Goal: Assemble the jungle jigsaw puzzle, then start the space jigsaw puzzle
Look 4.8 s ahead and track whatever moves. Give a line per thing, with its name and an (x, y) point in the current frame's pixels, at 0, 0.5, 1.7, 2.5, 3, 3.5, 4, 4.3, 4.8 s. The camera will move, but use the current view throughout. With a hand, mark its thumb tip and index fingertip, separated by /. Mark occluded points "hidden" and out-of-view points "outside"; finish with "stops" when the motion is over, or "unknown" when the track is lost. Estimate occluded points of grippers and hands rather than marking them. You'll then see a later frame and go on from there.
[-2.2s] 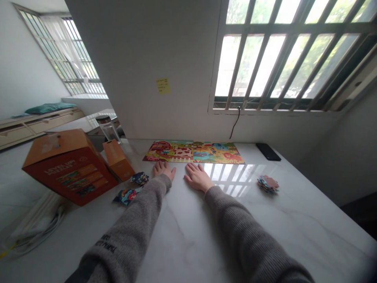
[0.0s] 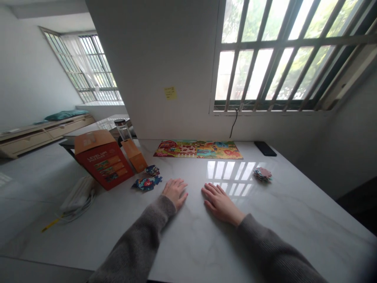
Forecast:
bunch of blue and red space puzzle pieces: (147, 183) (149, 184) (195, 198) (195, 199) (195, 199) (195, 201) (191, 200) (193, 198) (211, 192)
stack of dark space puzzle pieces: (153, 171) (153, 171) (153, 171) (160, 172) (179, 186) (179, 187) (179, 190) (181, 193) (189, 191)
left hand: (186, 193)/(187, 185) (151, 184)/(146, 177) (170, 177)/(170, 167) (164, 177)/(166, 172) (182, 191)/(185, 182) (183, 192)/(183, 180) (180, 189)/(179, 179) (184, 196)/(184, 183) (195, 192)/(193, 184)
right hand: (206, 201)/(201, 190) (208, 201)/(202, 191) (203, 199)/(198, 188) (203, 199)/(198, 189) (199, 205)/(195, 190) (201, 209)/(199, 197) (192, 207)/(188, 192) (191, 205)/(189, 196) (211, 188)/(210, 183)

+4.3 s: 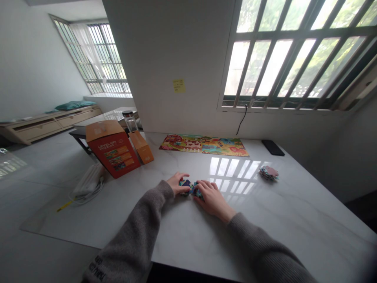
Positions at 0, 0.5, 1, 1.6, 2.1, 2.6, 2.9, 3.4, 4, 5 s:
bunch of blue and red space puzzle pieces: (198, 191) (216, 187) (216, 183) (226, 185) (226, 185) (226, 185) (226, 185) (226, 185) (223, 186) (223, 189)
stack of dark space puzzle pieces: (186, 186) (195, 184) (195, 180) (205, 186) (204, 185) (210, 187) (211, 187) (206, 186) (191, 177) (204, 190)
left hand: (189, 189)/(189, 177) (200, 185)/(198, 178) (198, 173)/(195, 172) (207, 182)/(204, 180) (200, 176)/(197, 180) (192, 177)/(188, 182) (194, 176)/(192, 175) (209, 190)/(208, 178) (192, 176)/(191, 172) (204, 184)/(203, 180)
right hand: (195, 197)/(194, 189) (216, 184)/(215, 179) (211, 187)/(210, 177) (204, 191)/(203, 185) (206, 191)/(204, 182) (211, 182)/(210, 180) (212, 181)/(210, 180) (210, 183)/(207, 183) (231, 191)/(233, 188) (217, 179)/(213, 177)

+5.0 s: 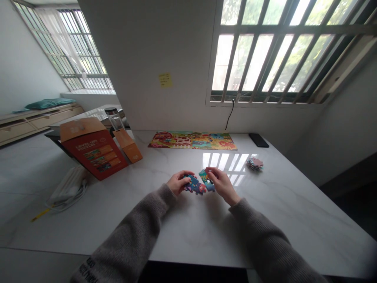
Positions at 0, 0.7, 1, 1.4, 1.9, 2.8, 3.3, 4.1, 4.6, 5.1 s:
stack of dark space puzzle pieces: (193, 184) (196, 181) (197, 180) (191, 179) (192, 183) (183, 175) (183, 176) (182, 176) (181, 177) (177, 178)
dark blue corner puzzle piece: hidden hidden hidden (192, 175) (197, 177) (189, 204) (189, 204) (189, 218) (188, 220) (215, 205)
left hand: (193, 179)/(193, 175) (197, 184)/(194, 174) (197, 183)/(194, 174) (194, 177)/(190, 173) (194, 181)/(191, 174) (186, 170)/(182, 168) (188, 172)/(184, 168) (187, 172)/(183, 170) (181, 173)/(178, 170) (198, 192)/(202, 183)
right hand: (206, 173)/(203, 171) (203, 173)/(205, 177) (205, 171)/(206, 178) (209, 173)/(212, 182) (203, 173)/(200, 171) (204, 181)/(198, 180) (200, 189)/(193, 189) (198, 224)/(189, 219) (195, 229)/(188, 211) (218, 213)/(216, 202)

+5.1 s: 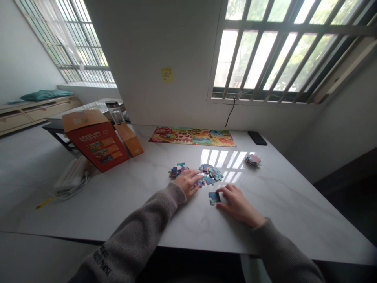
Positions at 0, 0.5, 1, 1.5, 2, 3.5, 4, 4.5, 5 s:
blue and purple edge puzzle piece: hidden (213, 176) (208, 178) (207, 184) (202, 201) stops
left hand: (198, 185)/(203, 176) (196, 185)/(198, 176) (205, 186)/(203, 181) (205, 191)/(207, 177) (201, 208)/(204, 194) (204, 205)/(207, 199) (198, 194)/(200, 190) (198, 202)/(195, 197) (198, 200)/(196, 198)
right hand: (217, 204)/(216, 194) (213, 179)/(209, 178) (211, 180)/(208, 172) (212, 182)/(211, 180) (220, 190)/(215, 189) (217, 204)/(214, 200) (233, 193)/(227, 189) (222, 200)/(217, 201) (220, 202)/(216, 203)

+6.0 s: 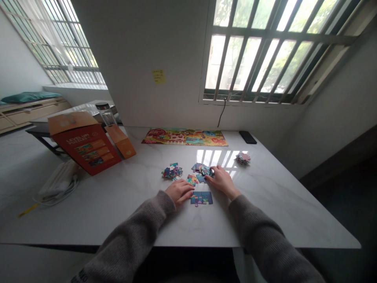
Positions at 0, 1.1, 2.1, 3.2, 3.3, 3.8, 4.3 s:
bunch of blue and red space puzzle pieces: (203, 171) (200, 167) (199, 169) (193, 168) (189, 167) (168, 166) (169, 163)
stack of dark space puzzle pieces: (172, 171) (172, 171) (172, 172) (156, 169) stops
teal and pink puzzle piece: hidden hidden hidden hidden (199, 174) (195, 167) (194, 167)
left hand: (192, 192)/(196, 190) (183, 170)/(182, 173) (171, 181)/(172, 178) (188, 172)/(193, 165) (193, 175)/(199, 167) (182, 177)/(186, 171) (184, 185)/(190, 178)
right hand: (207, 175)/(209, 168) (198, 175)/(195, 171) (208, 171)/(204, 165) (203, 176)/(199, 172) (202, 177)/(198, 171) (196, 177)/(191, 172) (203, 170)/(198, 169)

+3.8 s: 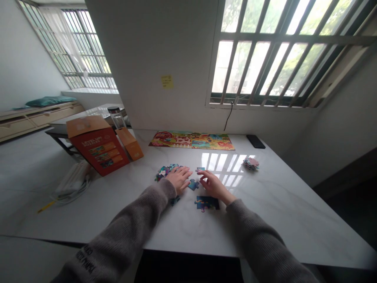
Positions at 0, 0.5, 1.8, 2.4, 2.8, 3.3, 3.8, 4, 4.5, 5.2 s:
stack of dark space puzzle pieces: (163, 173) (163, 173) (163, 173) (160, 171) (164, 171) (161, 172) (156, 171) (165, 171) (156, 170) (150, 171)
dark blue corner puzzle piece: (213, 203) (213, 203) (220, 178) (215, 172) stops
blue and purple edge puzzle piece: (202, 203) (202, 203) (212, 178) (207, 171) stops
teal and pink puzzle piece: (201, 171) (200, 171) (197, 189) (196, 190) (196, 189) (193, 193) stops
left hand: (188, 180)/(192, 174) (189, 189)/(196, 182) (194, 192)/(194, 190) (178, 173)/(180, 172) (171, 172)/(173, 169) (166, 174)/(165, 165) (175, 176)/(178, 169) (171, 173)/(174, 168) (162, 172)/(160, 164) (156, 174)/(154, 166)
right hand: (202, 181)/(197, 176) (210, 174)/(205, 173) (216, 180)/(214, 175) (215, 174)/(211, 172) (204, 184)/(200, 186) (199, 178)/(197, 178) (186, 174)/(192, 172) (191, 177)/(196, 177) (184, 172)/(183, 172) (173, 177)/(167, 175)

